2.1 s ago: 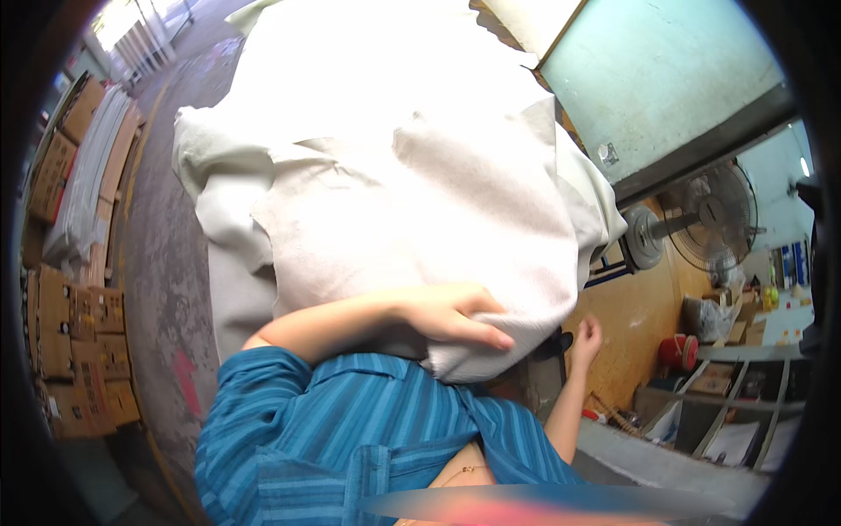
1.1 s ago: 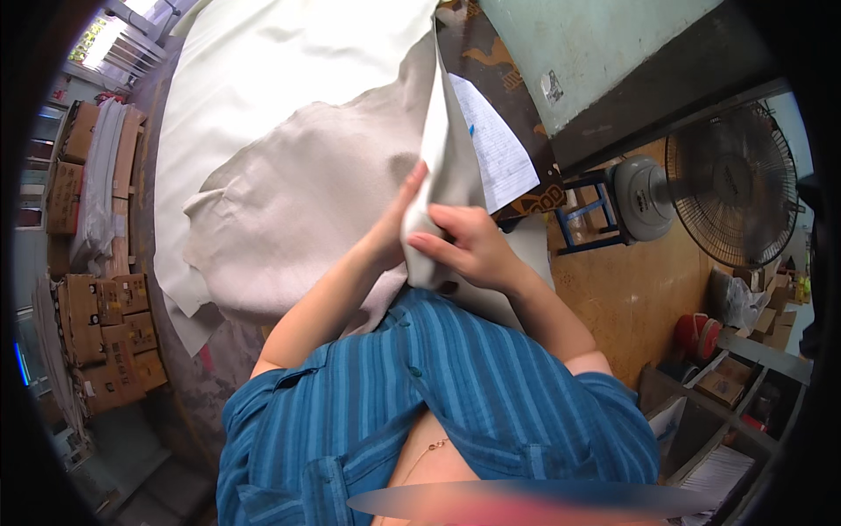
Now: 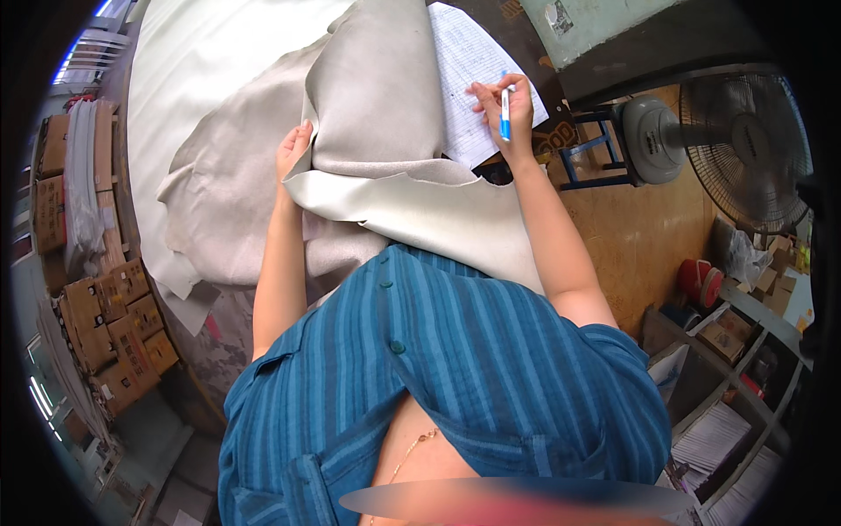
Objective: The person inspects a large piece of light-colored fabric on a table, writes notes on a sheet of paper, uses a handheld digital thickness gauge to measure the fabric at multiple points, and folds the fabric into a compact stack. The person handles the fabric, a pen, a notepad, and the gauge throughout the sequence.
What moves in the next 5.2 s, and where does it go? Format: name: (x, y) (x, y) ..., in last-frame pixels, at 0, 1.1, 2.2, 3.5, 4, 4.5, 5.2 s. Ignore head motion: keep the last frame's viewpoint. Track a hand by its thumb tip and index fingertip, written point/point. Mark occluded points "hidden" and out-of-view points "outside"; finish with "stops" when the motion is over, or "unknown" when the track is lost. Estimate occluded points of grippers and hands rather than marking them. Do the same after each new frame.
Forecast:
large white leather hide: (309, 112) (308, 103) (310, 100) (267, 79) (292, 76) stops
blue and white pen: (505, 110) (510, 118) (509, 117) (541, 99) (535, 102) stops
right hand: (479, 81)/(487, 77) (475, 101)/(489, 118) (478, 98)/(493, 118) (509, 74)/(518, 97) (498, 86)/(512, 102) stops

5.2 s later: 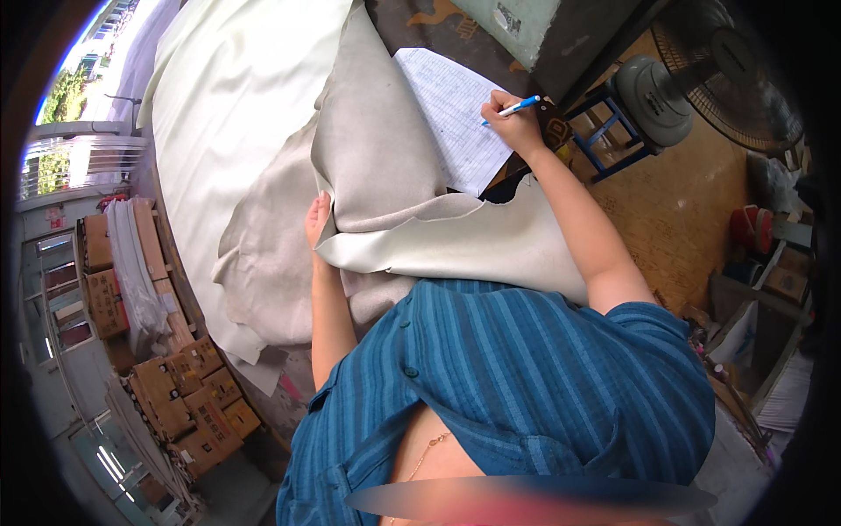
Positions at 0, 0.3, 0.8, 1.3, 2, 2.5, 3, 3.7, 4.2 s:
large white leather hide: (302, 145) (302, 137) (303, 138) (302, 133) (324, 145) (277, 217) (277, 217) (419, 101) (402, 183)
blue and white pen: (513, 109) (526, 97) (532, 95) (521, 102) hidden hidden hidden hidden hidden
left hand: (322, 192)/(336, 196) (322, 188)/(336, 191) (322, 187)/(337, 191) (324, 185)/(339, 189) (365, 177)/(378, 160) (323, 341)/(349, 335) (286, 335)/(278, 336) (493, 175)/(470, 118) (471, 189)/(415, 139)
right hand: (482, 105)/(500, 115) (493, 90)/(512, 102) (501, 83)/(516, 98) (496, 85)/(506, 86) (567, 172)/(583, 137) (357, 150)/(344, 123) (335, 219)/(326, 198) (546, 193)/(553, 200) (533, 183)/(544, 193)

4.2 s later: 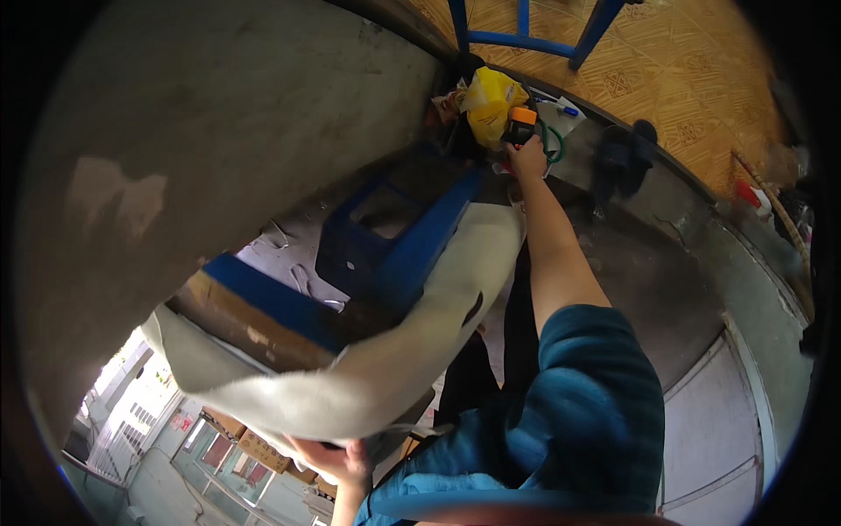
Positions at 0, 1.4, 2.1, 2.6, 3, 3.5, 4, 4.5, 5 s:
large white leather hide: (328, 394) (264, 427) stops
black and orange digital gauge: (520, 133) (179, 460) (216, 409) (216, 403) (208, 400) (226, 407) (217, 427) (212, 434) (209, 438)
small orange gauge cap: (524, 116) (345, 437) hidden hidden hidden hidden hidden hidden hidden
left hand: (358, 435)/(278, 411) (326, 457)/(353, 445) (365, 463)/(373, 452) (395, 453)/(389, 446) (368, 468)/(386, 450) (370, 471)/(370, 459) (330, 481)/(356, 462) (326, 482)/(351, 464) (369, 483)/(348, 471)
right hand: (505, 146)/(529, 142) (187, 479)/(155, 458) (236, 418)/(196, 406) (224, 412)/(193, 398) (231, 412)/(191, 392) (243, 420)/(209, 401) (238, 427)/(219, 434) (236, 435)/(221, 444) (234, 440)/(218, 449)

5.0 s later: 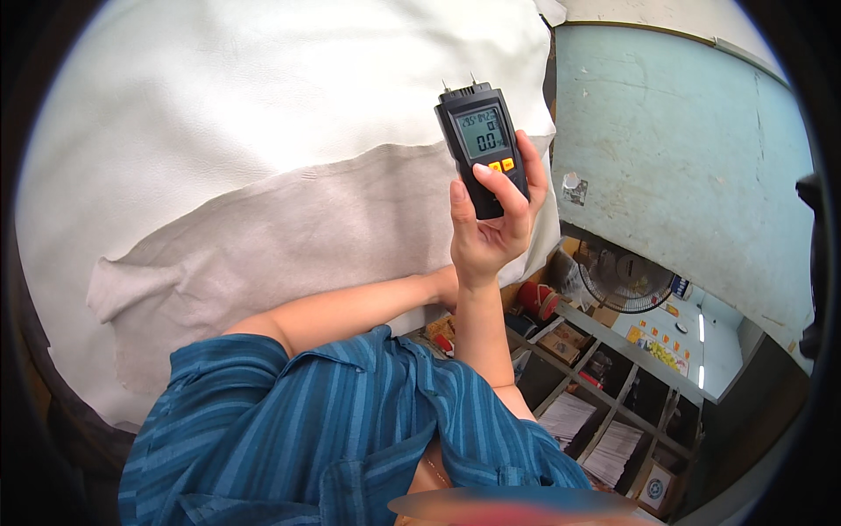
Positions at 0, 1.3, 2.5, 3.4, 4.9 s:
large white leather hide: (289, 164) (289, 164) (289, 164) (289, 164) outside
black and orange digital gauge: (484, 149) (417, 145) (390, 142) (513, 217) (583, 287)
small orange gauge cap: hidden hidden (490, 289) (464, 276) hidden
left hand: (481, 318)/(494, 300) (503, 297)/(478, 299) (503, 299)/(485, 298) (481, 276)/(482, 276) unknown
right hand: (442, 183)/(477, 172) (406, 176)/(463, 121) (377, 168)/(419, 122) (479, 250)/(555, 225) (587, 307)/(584, 289)

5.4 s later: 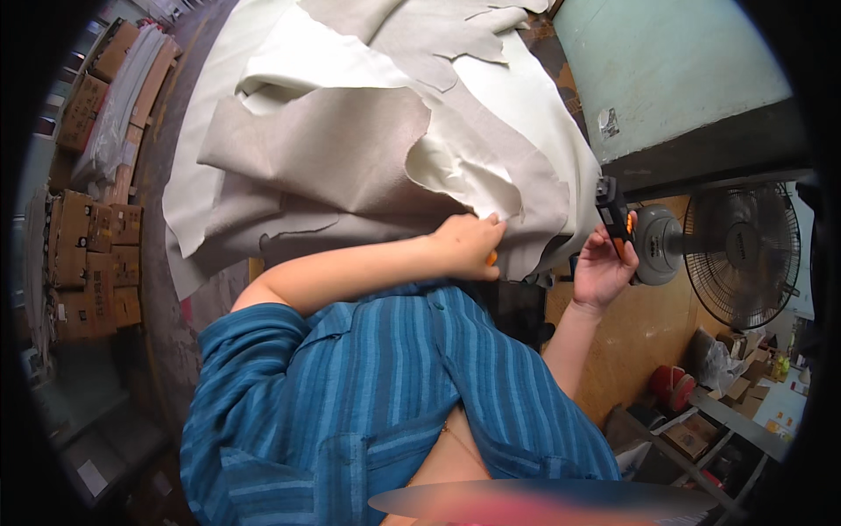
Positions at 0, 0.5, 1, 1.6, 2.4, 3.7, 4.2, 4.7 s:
large white leather hide: (348, 145) (339, 149) (293, 177) (327, 180) (333, 186) stops
black and orange digital gauge: (612, 217) (537, 157) (435, 122) (399, 189) (404, 201) stops
small orange gauge cap: (491, 258) (334, 138) (233, 216) (294, 223) (350, 230) (350, 230) (349, 225) (300, 269)
left hand: (487, 269)/(496, 227) (336, 132)/(328, 103) (258, 209)/(253, 190) (349, 235)/(358, 181) (351, 237)/(358, 185) (350, 235)/(359, 183) (350, 230)/(358, 180) (309, 294)/(332, 258)
right hand: (630, 245)/(633, 214) (564, 170)/(525, 147) (475, 115)/(415, 117) (389, 207)/(416, 172) (392, 217)/(418, 184) stops

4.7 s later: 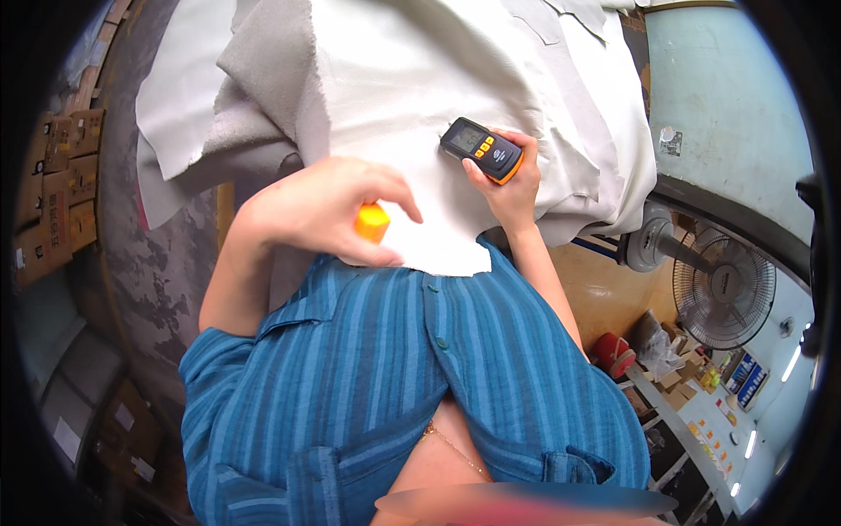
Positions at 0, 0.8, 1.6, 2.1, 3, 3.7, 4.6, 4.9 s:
large white leather hide: (388, 99) (390, 71) (383, 72) (380, 73) (378, 72) (369, 59) (260, 13) (260, 13)
black and orange digital gauge: (482, 149) (657, 171) (465, 122) (468, 123) (469, 124) (480, 120) outside outside
small orange gauge cap: (372, 222) hidden (348, 22) (353, 22) (354, 21) (353, 22) hidden hidden
left hand: (388, 261)/(417, 214) (356, 15)/(352, 14) (358, 20)/(352, 21) (361, 20)/(355, 20) (360, 19)/(355, 17) (362, 20)/(355, 22) (499, 86)/(501, 75) (507, 97)/(523, 77)
right hand: (465, 162)/(503, 138) (673, 234)/(668, 171) (443, 128)/(489, 112) (446, 131)/(491, 112) (448, 130)/(492, 113) (466, 129)/(502, 114) outside outside

